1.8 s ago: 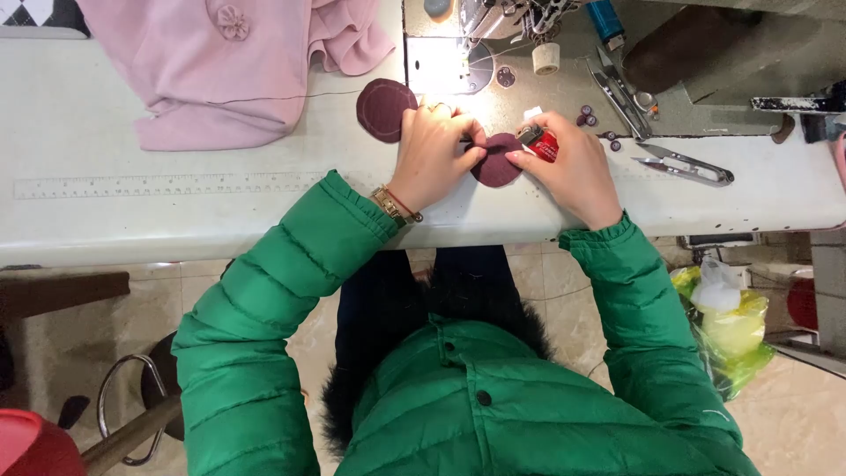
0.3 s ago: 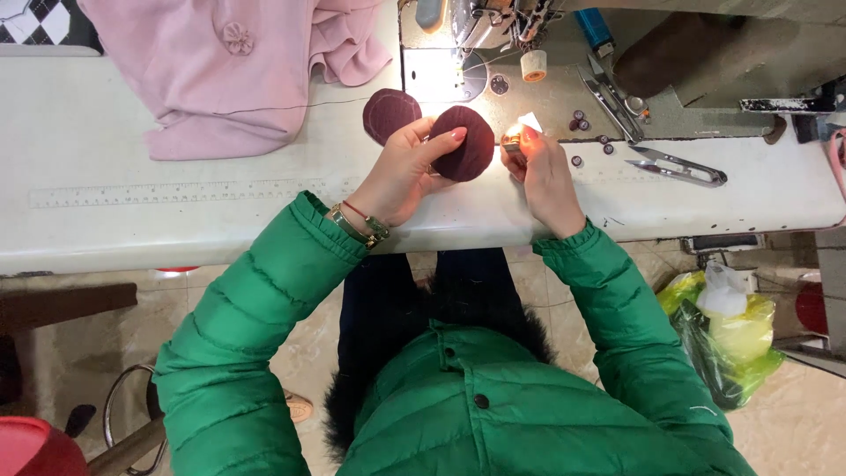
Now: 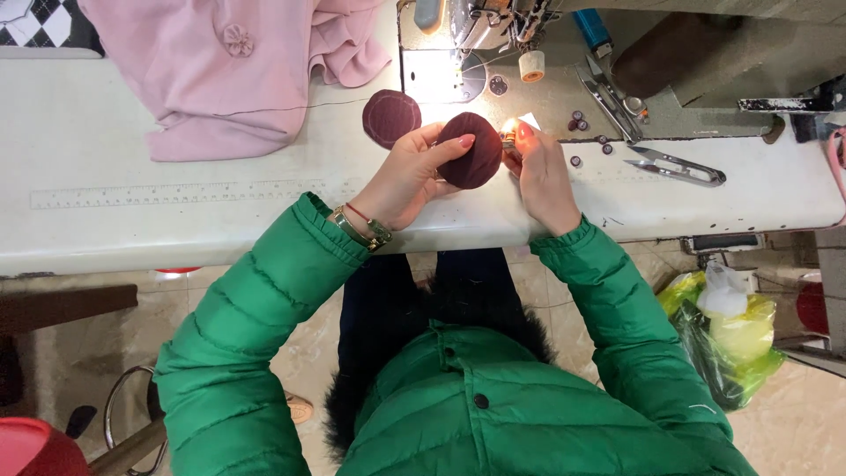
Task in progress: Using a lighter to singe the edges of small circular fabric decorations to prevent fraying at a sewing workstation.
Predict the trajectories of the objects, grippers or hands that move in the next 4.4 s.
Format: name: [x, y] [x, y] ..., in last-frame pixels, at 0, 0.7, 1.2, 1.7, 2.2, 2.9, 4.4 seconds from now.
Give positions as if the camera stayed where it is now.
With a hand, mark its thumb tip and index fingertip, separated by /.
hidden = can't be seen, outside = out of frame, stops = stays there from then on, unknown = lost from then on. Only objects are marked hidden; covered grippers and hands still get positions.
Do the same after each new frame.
plain maroon fabric circle: [468, 151] [457, 131] [464, 138] [461, 138] [469, 151] [456, 133] [460, 133]
red lighter: [513, 148] [501, 161] [509, 151] [501, 164] [519, 141] [515, 153] [498, 174]
left hand: [474, 139]/[475, 132] [461, 119]/[463, 111] [469, 128]/[470, 121] [464, 126]/[468, 122] [474, 142]/[476, 134] [465, 129]/[465, 122] [466, 130]/[467, 127]
right hand: [523, 134]/[505, 160] [509, 155]/[491, 177] [519, 134]/[496, 165] [511, 150]/[492, 181] [551, 122]/[497, 147] [481, 147]/[490, 164] [505, 167]/[487, 188]

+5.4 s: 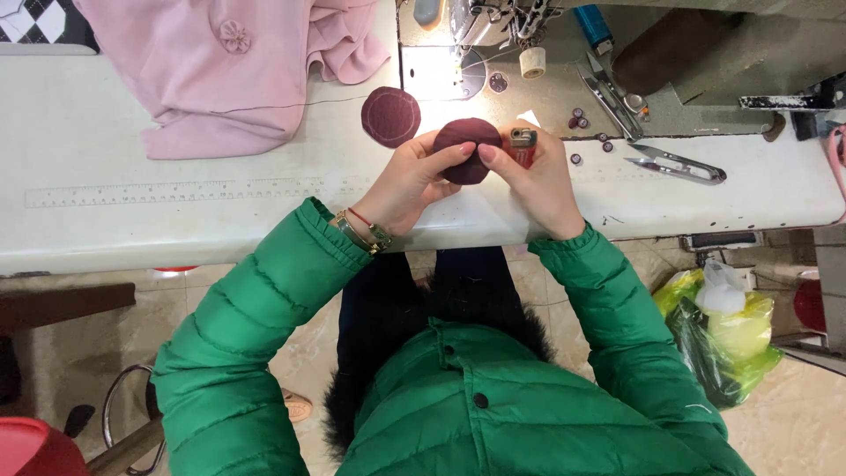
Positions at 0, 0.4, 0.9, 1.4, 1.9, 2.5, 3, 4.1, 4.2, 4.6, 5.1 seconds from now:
plain maroon fabric circle: [467, 151] [442, 126] [443, 130] [445, 133] [448, 139] [443, 132] [459, 146] [465, 144] [464, 143] [459, 135] [475, 145]
red lighter: [524, 145] [510, 144] [495, 153] [497, 154] [497, 149] [485, 167] [521, 146] [507, 151] [507, 152] [499, 169] [534, 147]
left hand: [480, 143]/[478, 142] [454, 113]/[451, 121] [457, 115]/[454, 125] [461, 116]/[459, 124] [465, 124]/[453, 125] [459, 117]/[448, 117] [478, 144]/[470, 135] [472, 143]/[470, 141] [471, 140]/[469, 140] [463, 131]/[462, 133] [486, 150]/[485, 139]
right hand: [477, 148]/[486, 146] [503, 129]/[482, 158] [506, 131]/[482, 168] [503, 140]/[485, 168] [505, 131]/[484, 157] [493, 156]/[476, 180] [476, 147]/[487, 159] [511, 136]/[500, 170] [512, 133]/[496, 170] [510, 154]/[485, 180] [492, 138]/[497, 146]

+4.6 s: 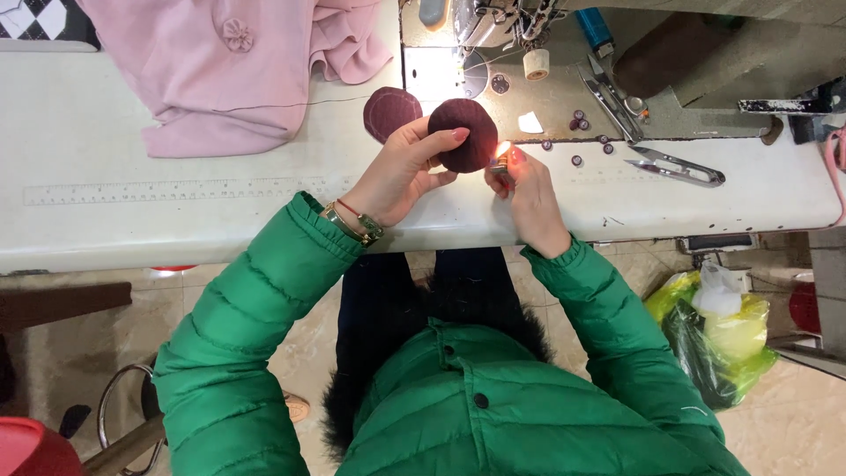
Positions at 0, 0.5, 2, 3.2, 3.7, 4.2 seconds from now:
plain maroon fabric circle: [463, 135] [479, 145] [456, 127] [465, 144] [458, 136] [457, 138]
red lighter: [501, 169] [537, 148] [493, 168] [506, 149] [494, 174] [510, 163]
left hand: [467, 131]/[466, 133] [490, 150]/[489, 139] [463, 120]/[462, 122] [476, 139]/[470, 148] [467, 136]/[459, 143] [474, 137]/[465, 142]
right hand: [512, 154]/[487, 181] [495, 139]/[500, 146] [504, 152]/[481, 181] [513, 133]/[498, 166] [504, 158]/[481, 186] [470, 156]/[478, 158]

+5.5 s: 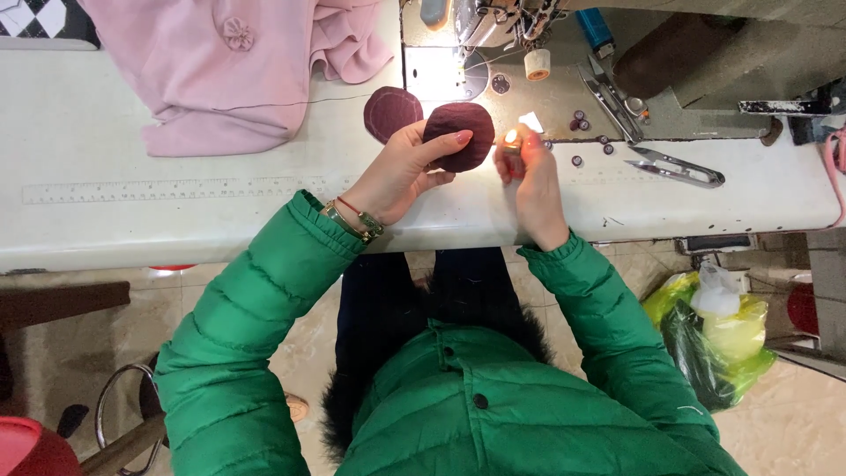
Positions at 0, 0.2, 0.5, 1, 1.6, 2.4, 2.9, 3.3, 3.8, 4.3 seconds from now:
red lighter: [512, 155] [514, 145] [521, 153] [509, 157] [500, 153] [511, 160] [500, 155] [496, 152] [495, 152] [515, 148]
left hand: [475, 133]/[467, 139] [477, 137]/[469, 144] [478, 142]/[476, 139] [464, 126]/[465, 123] [467, 130]/[469, 127] [455, 117]/[458, 115] [456, 118]/[458, 113] [457, 119]/[459, 113] [458, 119]/[462, 113] [467, 127]/[467, 123]
right hand: [528, 134]/[498, 161] [554, 123]/[497, 153] [476, 147]/[486, 155] [520, 133]/[500, 170] [507, 136]/[483, 170] [548, 138]/[483, 160] [511, 135]/[489, 176] [506, 143]/[482, 171] [505, 143]/[480, 172] [475, 139]/[476, 146]

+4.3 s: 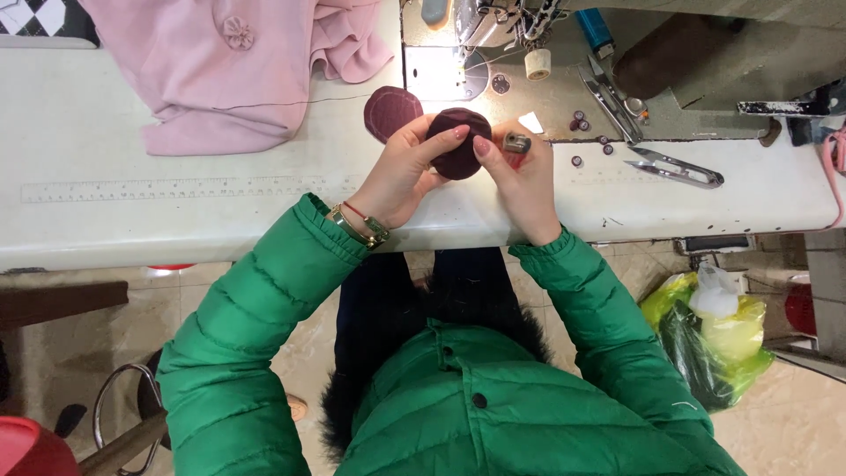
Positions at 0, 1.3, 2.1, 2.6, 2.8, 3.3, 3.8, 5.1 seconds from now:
plain maroon fabric circle: [457, 143] [458, 142] [455, 146] [448, 142] [449, 144] [451, 143] [445, 133] [453, 123]
red lighter: [516, 148] [500, 150] [520, 155] [507, 153] [498, 150] [494, 153] [490, 170] [523, 118]
left hand: [468, 127]/[468, 123] [471, 135]/[466, 142] [472, 137]/[471, 141] [465, 129]/[463, 134] [467, 129]/[462, 136] [470, 128]/[462, 135] [461, 115]/[456, 127] [391, 71]/[465, 100]
right hand: [476, 139]/[476, 146] [513, 132]/[497, 170] [470, 148]/[481, 146] [516, 134]/[494, 168] [508, 134]/[486, 169] [502, 135]/[482, 173] [496, 155]/[476, 185] [488, 119]/[489, 106]

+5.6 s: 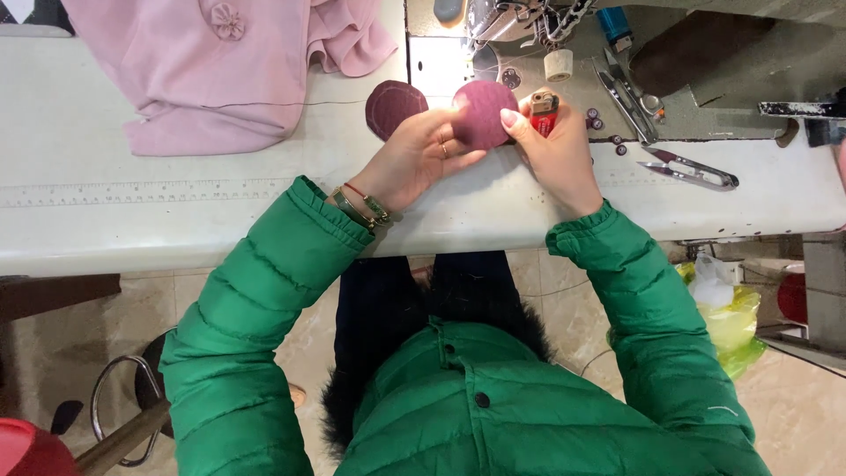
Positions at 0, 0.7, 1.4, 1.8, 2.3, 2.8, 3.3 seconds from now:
plain maroon fabric circle: [484, 115] [490, 110] [472, 127] [476, 131] [473, 141] [500, 123] [499, 112]
red lighter: [543, 114] [535, 137] [533, 145] [532, 143] [529, 146] [546, 134] [552, 111]
left hand: [468, 106]/[477, 115] [451, 118]/[466, 121] [447, 139]/[453, 131] [467, 133]/[481, 120] [473, 145]/[482, 131] [381, 107]/[385, 100] [413, 144]/[410, 130]
right hand: [503, 111]/[518, 127] [504, 121]/[514, 124] [498, 132]/[510, 110] [493, 132]/[508, 130] [503, 141]/[508, 142] [527, 127]/[529, 135] [548, 124]/[552, 107]

